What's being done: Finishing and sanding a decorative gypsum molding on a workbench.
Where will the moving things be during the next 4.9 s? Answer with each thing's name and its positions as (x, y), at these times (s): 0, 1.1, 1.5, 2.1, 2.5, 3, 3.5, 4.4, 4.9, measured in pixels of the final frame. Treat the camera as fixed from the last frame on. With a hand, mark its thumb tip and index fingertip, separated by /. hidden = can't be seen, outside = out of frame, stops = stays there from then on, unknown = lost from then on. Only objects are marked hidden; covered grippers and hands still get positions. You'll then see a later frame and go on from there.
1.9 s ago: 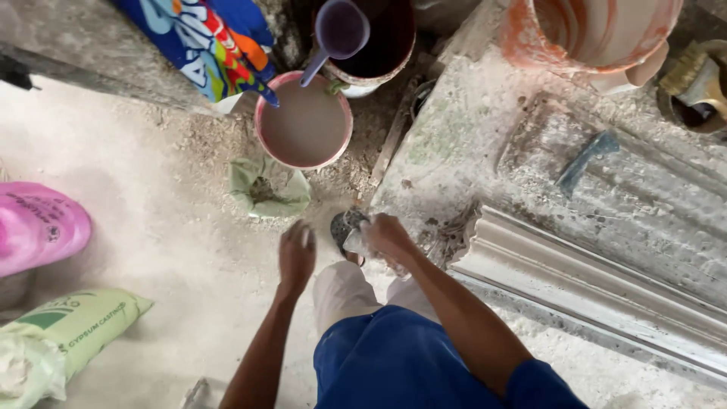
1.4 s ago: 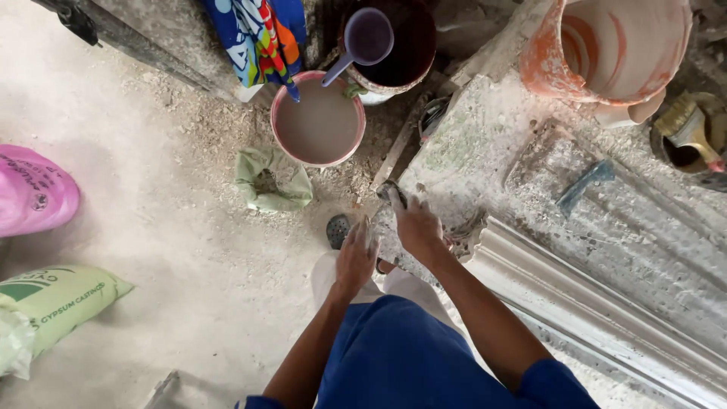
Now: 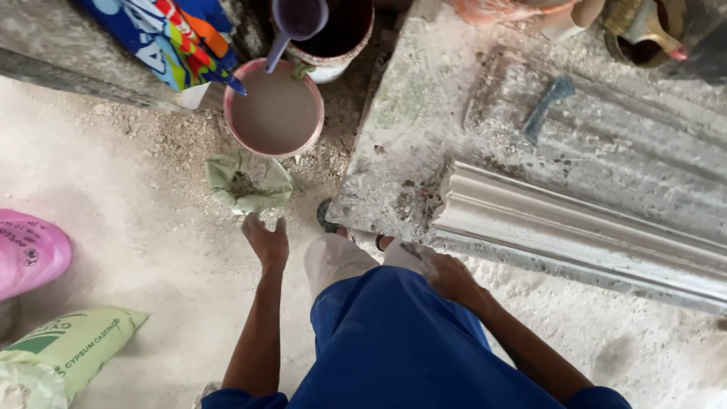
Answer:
putty knife with a reddish handle: (432, 264) (426, 249) (476, 243) (473, 234) (471, 236) (493, 236) (460, 229) (475, 237) (552, 298)
left hand: (280, 215)/(259, 207) (397, 217)/(381, 198) (415, 199)/(369, 182) (412, 194)/(371, 179) (414, 194)/(371, 177) (415, 197)/(373, 178) (419, 198)/(374, 176) (442, 238)/(434, 219) (374, 234)/(364, 221)
right hand: (420, 263)/(414, 246) (412, 255)/(409, 241) (475, 251)/(469, 239) (476, 246)/(467, 236) (470, 245)/(456, 232) (486, 239)/(480, 232) (453, 228)/(456, 218) (479, 242)/(477, 233) (525, 287)/(525, 285)

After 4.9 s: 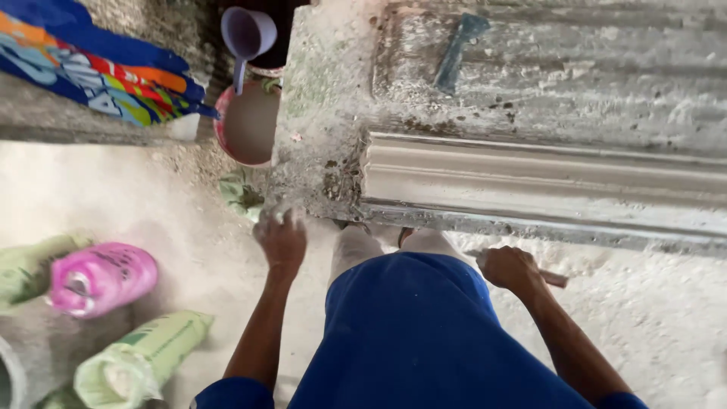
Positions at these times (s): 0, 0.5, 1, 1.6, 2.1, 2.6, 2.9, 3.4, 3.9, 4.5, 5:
putty knife with a reddish handle: (517, 268) (505, 282) (458, 271) (356, 223) (358, 214) (357, 221) (348, 225) (347, 211) (357, 209) (329, 222) (353, 261)
left hand: (299, 222)/(290, 211) (271, 224)/(262, 232) (338, 181)/(336, 169) (352, 164)/(360, 166) (360, 161)/(365, 165) (336, 180)/(336, 165) (345, 182)/(347, 177) (341, 184)/(343, 182) (346, 178)/(348, 168) (332, 174)/(340, 156) (376, 217)/(385, 200)
right hand: (480, 259)/(488, 258) (493, 264)/(496, 256) (454, 252)/(453, 247) (352, 214)/(357, 219) (353, 211)/(358, 208) (352, 224)/(357, 226) (352, 205)/(353, 208) (345, 194)/(346, 202) (356, 188)/(358, 200) (332, 190)/(323, 204) (368, 225)/(355, 233)

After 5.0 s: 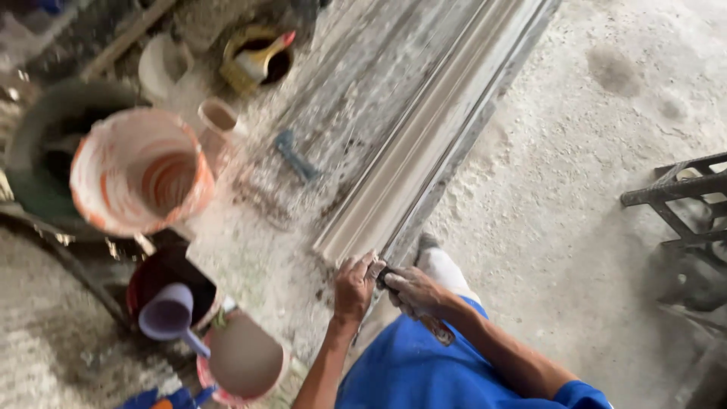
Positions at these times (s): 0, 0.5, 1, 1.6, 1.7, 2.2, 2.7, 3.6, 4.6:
putty knife with a reddish handle: (411, 304) (537, 169) (587, 92) outside outside outside outside outside outside
left hand: (384, 264)/(374, 250) (516, 130)/(511, 126) (579, 46)/(569, 52) outside outside outside outside outside outside
right hand: (387, 275)/(388, 291) (524, 145)/(513, 154) (579, 67)/(567, 74) outside outside outside outside outside outside

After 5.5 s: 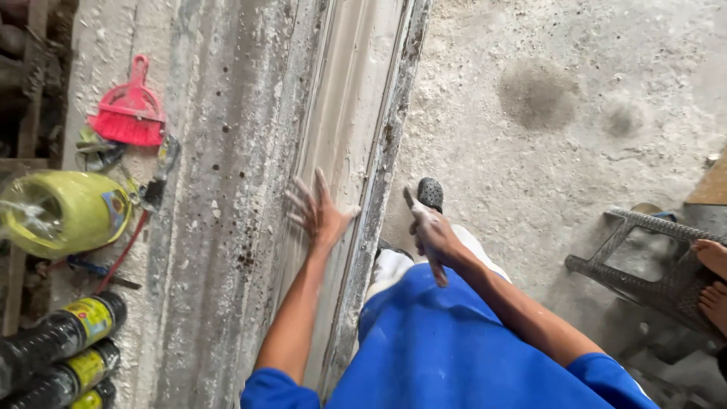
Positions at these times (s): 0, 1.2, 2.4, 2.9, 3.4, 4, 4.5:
putty knife with a reddish handle: (425, 235) (367, 239) (373, 272) (403, 268) (432, 259) (451, 235) (455, 243)
left hand: (364, 212)/(313, 168) (341, 241)/(310, 215) (336, 243)/(311, 217) (373, 230)/(369, 224) (368, 165)/(360, 164) (363, 200)/(310, 164) (370, 193)/(316, 140)
right hand: (417, 209)/(414, 229) (356, 213)/(364, 198) (362, 248)/(361, 253) (394, 241)/(389, 264) (424, 233)/(417, 254) (442, 210)/(438, 231) (446, 215)/(440, 240)

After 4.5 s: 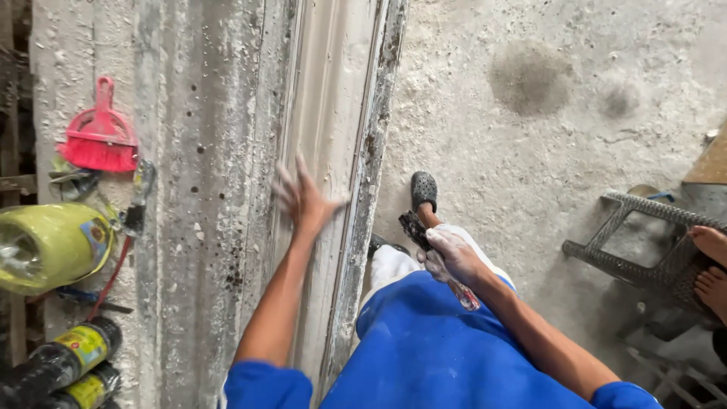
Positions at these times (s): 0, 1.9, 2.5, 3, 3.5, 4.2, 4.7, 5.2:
putty knife with a reddish handle: (438, 259) (407, 332) outside outside outside outside outside outside
left hand: (353, 204)/(291, 154) outside outside outside outside outside outside outside
right hand: (429, 230)/(423, 256) (398, 322)/(398, 335) outside outside outside outside outside outside

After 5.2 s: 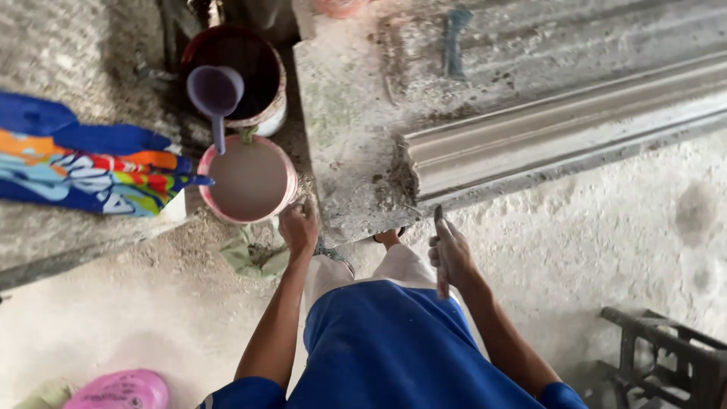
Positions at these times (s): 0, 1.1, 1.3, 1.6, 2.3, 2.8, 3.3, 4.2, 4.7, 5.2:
putty knife with a reddish handle: (441, 250) (413, 213) (410, 206) (412, 203) (430, 203) (422, 187) (423, 159) (408, 183) (404, 175) (400, 174)
left hand: (311, 200)/(302, 200) (402, 177)/(396, 172) (401, 179)/(397, 175) (406, 177)/(402, 172) (411, 191)/(408, 186) (411, 194)/(409, 194) (409, 185)/(410, 186) (421, 167)/(419, 159) (428, 167)/(415, 156) (432, 161)/(416, 157)
right hand: (443, 222)/(434, 223) (407, 193)/(408, 201) (404, 186)/(406, 194) (406, 187)/(402, 202) (421, 202)/(421, 197) (412, 167)/(416, 178) (412, 132)/(414, 144) (390, 191)/(393, 173) (392, 186)/(394, 170) (389, 190)/(392, 163)

